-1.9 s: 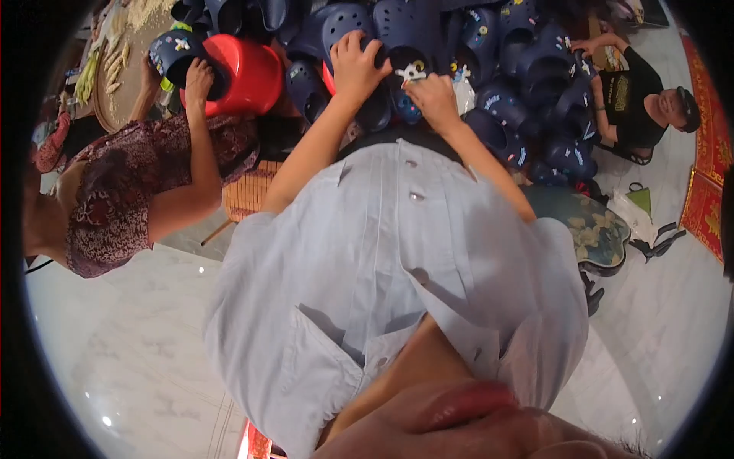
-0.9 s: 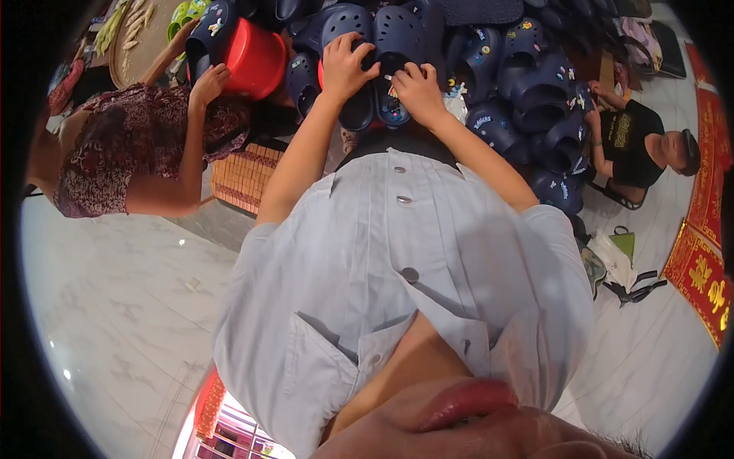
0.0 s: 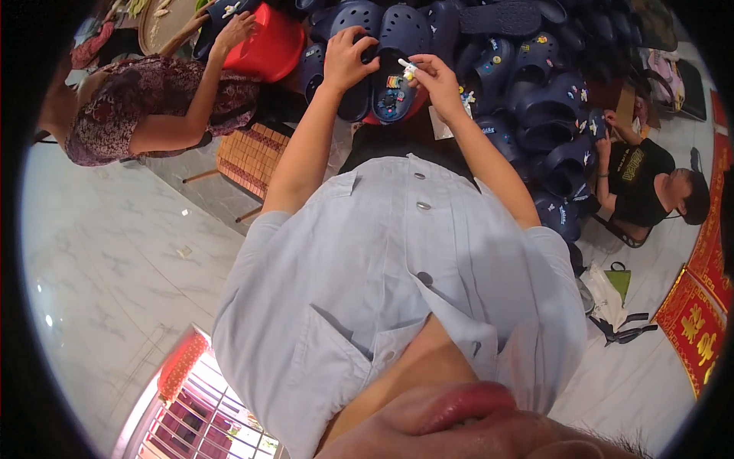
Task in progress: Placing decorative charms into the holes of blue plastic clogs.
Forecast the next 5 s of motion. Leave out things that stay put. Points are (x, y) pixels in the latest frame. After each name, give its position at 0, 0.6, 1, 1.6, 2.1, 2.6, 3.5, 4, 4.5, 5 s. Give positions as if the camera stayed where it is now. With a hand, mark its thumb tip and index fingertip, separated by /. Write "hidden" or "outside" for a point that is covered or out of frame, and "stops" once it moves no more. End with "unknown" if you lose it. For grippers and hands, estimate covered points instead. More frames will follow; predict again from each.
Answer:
white cartoon figure charm: (408, 70) (379, 88) (377, 91) (375, 90) (384, 89) (395, 88) (421, 26) (417, 26) (411, 27) (408, 26)
right hand: (416, 73)/(410, 63) (389, 90)/(390, 78) (391, 96)/(389, 85) (387, 91)/(387, 76) (392, 71)/(398, 70) (402, 92)/(405, 83) (423, 28)/(428, 26) (416, 28)/(430, 20) (410, 28)/(419, 21) (408, 29)/(417, 18)

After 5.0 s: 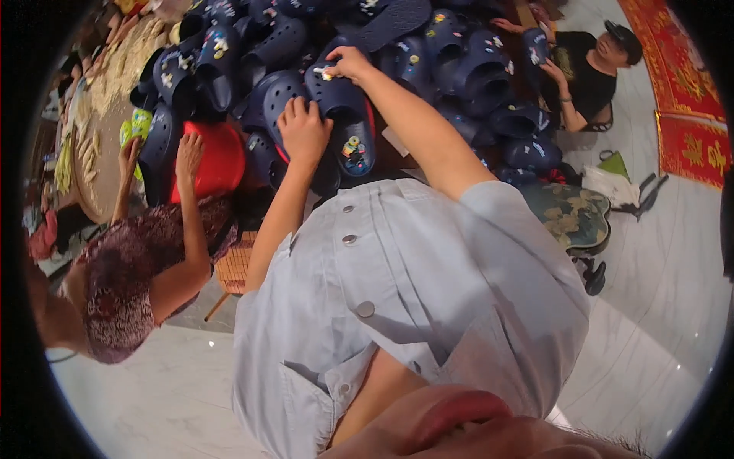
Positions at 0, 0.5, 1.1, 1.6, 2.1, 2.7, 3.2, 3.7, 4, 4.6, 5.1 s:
rainbow striped charm: (347, 150) (347, 150) (347, 150) (347, 150) (347, 150) (347, 150) (317, 130) (284, 110) (268, 100) (278, 88) (274, 95)
left hand: (326, 120)/(314, 105) (332, 120)/(318, 105) (329, 119)/(316, 103) (334, 109)/(322, 97) (334, 113)/(321, 102) (336, 120)/(330, 103) (345, 148)/(346, 143) (292, 110)/(284, 107) (266, 95)/(267, 94) (282, 88)/(276, 88) (274, 93)/(268, 96)
right hand: (325, 75)/(327, 60) (331, 66)/(328, 59) (324, 69)/(326, 60) (334, 59)/(332, 53) (333, 57)/(332, 56) (361, 99)/(367, 79) (356, 107)/(360, 89) (457, 56)/(481, 44) (353, 97)/(354, 72) (320, 144)/(317, 134) (313, 151)/(311, 140)

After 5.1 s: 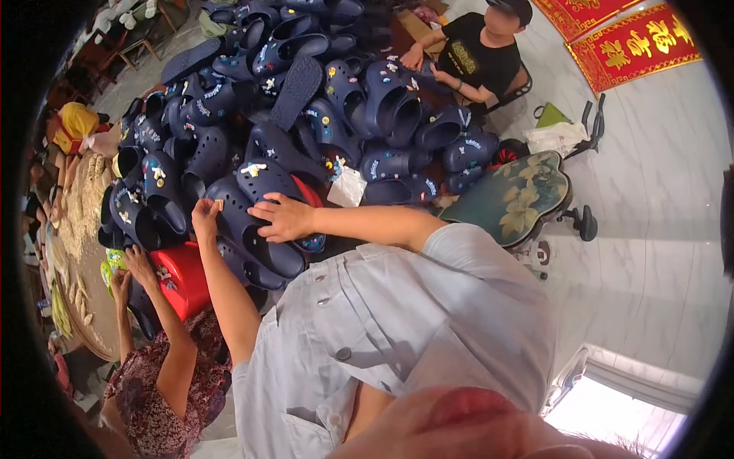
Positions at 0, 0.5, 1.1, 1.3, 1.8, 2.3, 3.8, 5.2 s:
left hand: (218, 203)/(214, 207) (215, 199)/(212, 201) (219, 191)/(217, 194) (222, 196)/(218, 200) (227, 195)/(215, 195) (223, 194)/(212, 194) (221, 195)/(215, 191) (296, 230)/(288, 218)
right hand: (271, 243)/(265, 235) (270, 239)/(264, 231) (274, 230)/(266, 225) (274, 233)/(266, 228) (275, 235)/(266, 229) (272, 235)/(264, 229) (287, 203)/(274, 183) (375, 136)/(378, 125)

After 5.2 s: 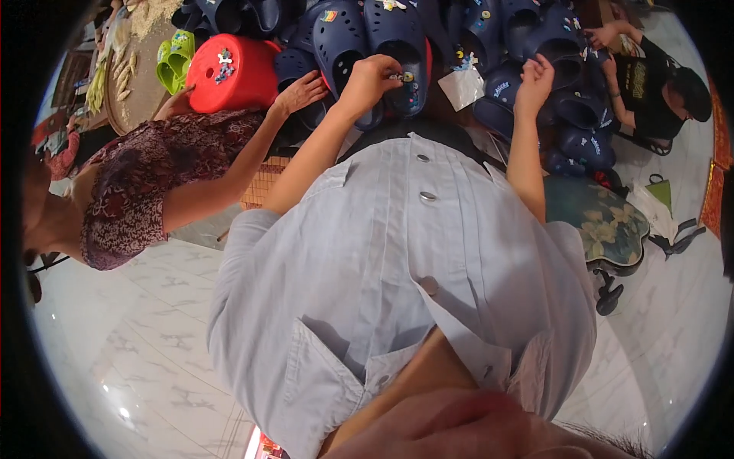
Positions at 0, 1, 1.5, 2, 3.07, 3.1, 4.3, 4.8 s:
small gray-white charm: (396, 77) (457, 39) (421, 20) stops
left hand: (399, 84)/(399, 69) (385, 52)/(375, 31) (388, 50)/(382, 26) stops
right hand: (528, 63)/(537, 57) (460, 41)/(462, 36) (423, 20)/(424, 20) (419, 24)/(427, 23) (431, 31)/(423, 24) (433, 33)/(424, 24) (426, 28)/(421, 25) (430, 72)/(428, 46)

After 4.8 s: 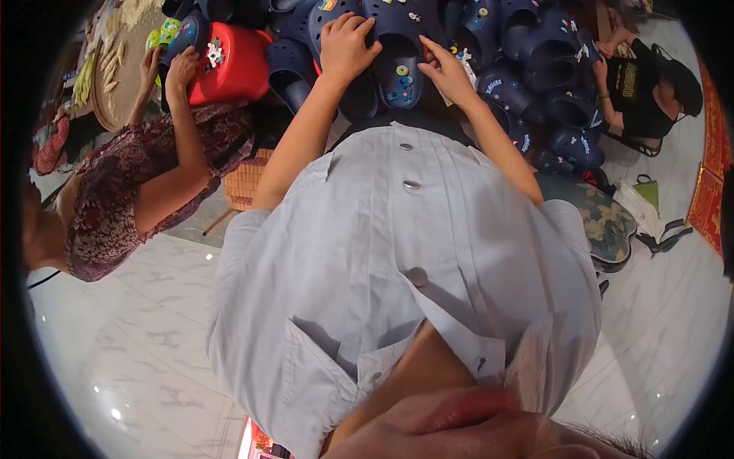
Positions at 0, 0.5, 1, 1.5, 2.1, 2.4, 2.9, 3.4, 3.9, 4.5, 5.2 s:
round yellow-green charm: (403, 70) (392, 60) (380, 50) (366, 39) (373, 6) (372, 5) (374, 11) (375, 6) (373, 10) (371, 15) (374, 17)
left hand: (378, 41)/(374, 20) (388, 69)/(404, 55) (395, 78)/(407, 69) (372, 49)/(366, 31) (377, 10)/outside (375, 14)/(372, 8) (366, 18)/(375, 13) (367, 18)/(370, 13) (376, 24)/(374, 20) (362, 17)/(364, 16) (374, 18)/(372, 10)
right hand: (422, 68)/(420, 41) (411, 72)/(415, 39) (431, 75)/(433, 51) (515, 20)/(534, 2) (399, 54)/(388, 27) (403, 53)/(388, 28) (403, 52)/(387, 26) (402, 51)/(387, 25) (404, 58)/(389, 32) (397, 50)/(383, 29) (403, 51)/(387, 27)

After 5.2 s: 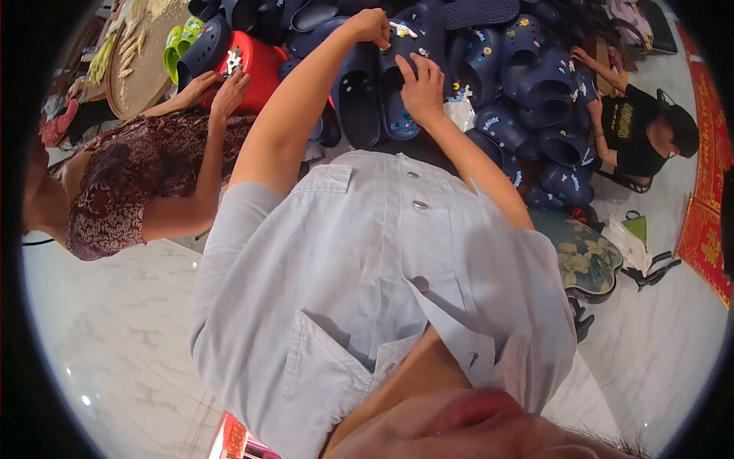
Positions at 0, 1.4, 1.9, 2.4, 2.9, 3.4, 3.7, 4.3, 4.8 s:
small round blue charm: hidden hidden hidden hidden hidden hidden (314, 59) (328, 56) (323, 60)
left hand: (385, 48)/(385, 40) (380, 52)/(382, 30) (391, 48)/(383, 34) (405, 117)/(409, 110) (402, 118)/(408, 109) (394, 101)/(389, 92) (320, 63)/(315, 63) (333, 59)/(325, 57) (324, 61)/(317, 58)
right hand: (409, 83)/(397, 59) (406, 85)/(395, 62) (409, 85)/(397, 61) (419, 69)/(418, 53) (417, 71)/(415, 59) (417, 75)/(417, 61) (390, 83)/(385, 60) (360, 77)/(350, 52) (367, 73)/(357, 56)

